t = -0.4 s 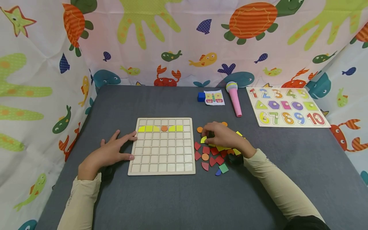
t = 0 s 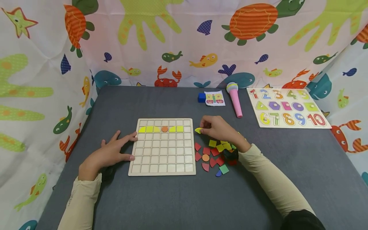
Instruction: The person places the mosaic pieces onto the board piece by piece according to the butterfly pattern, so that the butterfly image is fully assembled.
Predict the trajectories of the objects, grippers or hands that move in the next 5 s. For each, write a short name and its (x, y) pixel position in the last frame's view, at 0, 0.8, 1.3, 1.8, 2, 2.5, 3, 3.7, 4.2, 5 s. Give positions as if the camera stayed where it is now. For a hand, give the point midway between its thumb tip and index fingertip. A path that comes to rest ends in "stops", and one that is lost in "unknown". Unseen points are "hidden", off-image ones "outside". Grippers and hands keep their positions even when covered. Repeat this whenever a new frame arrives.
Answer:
yellow quarter-circle tile: (198, 130) (185, 127) stops
yellow square tile: (213, 144) (213, 144) (213, 144) (213, 144) (213, 144) (213, 144) (212, 142) (187, 138) (163, 136) (141, 134)
right hand: (201, 130) (188, 127) (190, 129) (200, 126) (208, 128) (215, 142) (213, 141) (189, 136) (165, 134) (145, 131)

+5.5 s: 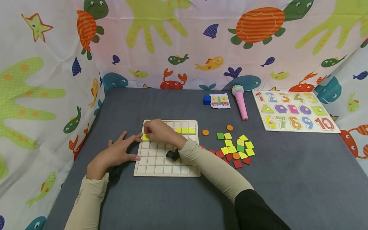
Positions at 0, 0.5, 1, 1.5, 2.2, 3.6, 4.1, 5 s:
orange round tile: (205, 132) (205, 132) hidden hidden (205, 133) (159, 134) (154, 137) (154, 137)
right hand: (149, 134) (153, 137) (174, 131) (196, 129) (206, 132) (162, 133) (157, 136) (177, 132)

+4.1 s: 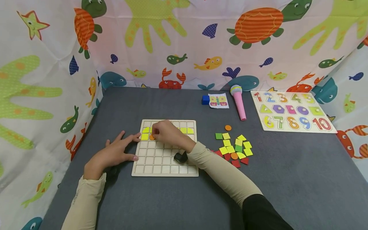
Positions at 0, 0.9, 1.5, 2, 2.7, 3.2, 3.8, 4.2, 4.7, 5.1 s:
yellow square tile: (226, 136) (226, 136) (226, 136) (226, 136) (227, 135) (214, 134) (184, 136) (165, 135) (160, 137) (160, 137)
right hand: (155, 136) (176, 132) (206, 130) (224, 132) (229, 135) (217, 132) (187, 134) (168, 133) (163, 135) (164, 135)

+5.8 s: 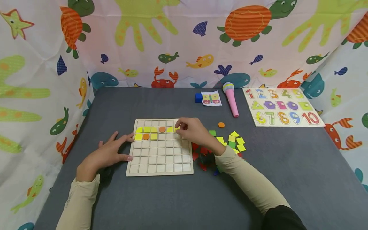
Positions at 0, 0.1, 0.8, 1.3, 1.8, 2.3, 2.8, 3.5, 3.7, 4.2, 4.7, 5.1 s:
green square tile: (213, 133) (213, 133) (213, 133) (213, 133) (203, 134) (181, 134) (165, 135) stops
right hand: (178, 130) (183, 129) (213, 129) (213, 133) (204, 131) (183, 131) (166, 132) (163, 134) (164, 135) (171, 134) (187, 129) (201, 126)

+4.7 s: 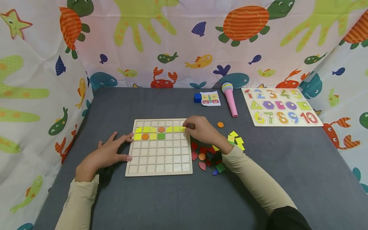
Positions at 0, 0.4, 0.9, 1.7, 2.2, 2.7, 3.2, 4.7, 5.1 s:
yellow quarter-circle tile: (233, 134) (233, 134) (233, 134) (233, 134) (233, 133) (221, 130) (203, 131) (197, 134) (200, 136)
right hand: (186, 129) (200, 126) (217, 127) (234, 133) (234, 132) (221, 130) (205, 131) (199, 132) (206, 134)

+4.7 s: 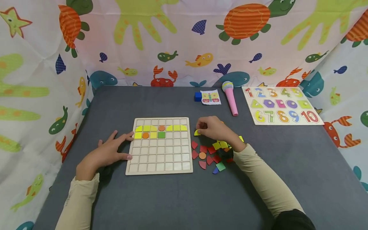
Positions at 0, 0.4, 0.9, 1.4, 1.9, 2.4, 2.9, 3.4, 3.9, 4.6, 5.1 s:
yellow square tile: hidden hidden (219, 138) (211, 135) (190, 133) (171, 133) stops
right hand: (199, 131) (206, 132) (220, 139) (214, 134) (193, 132) (175, 131) (171, 132) (173, 133) (193, 126) (220, 122) (220, 124)

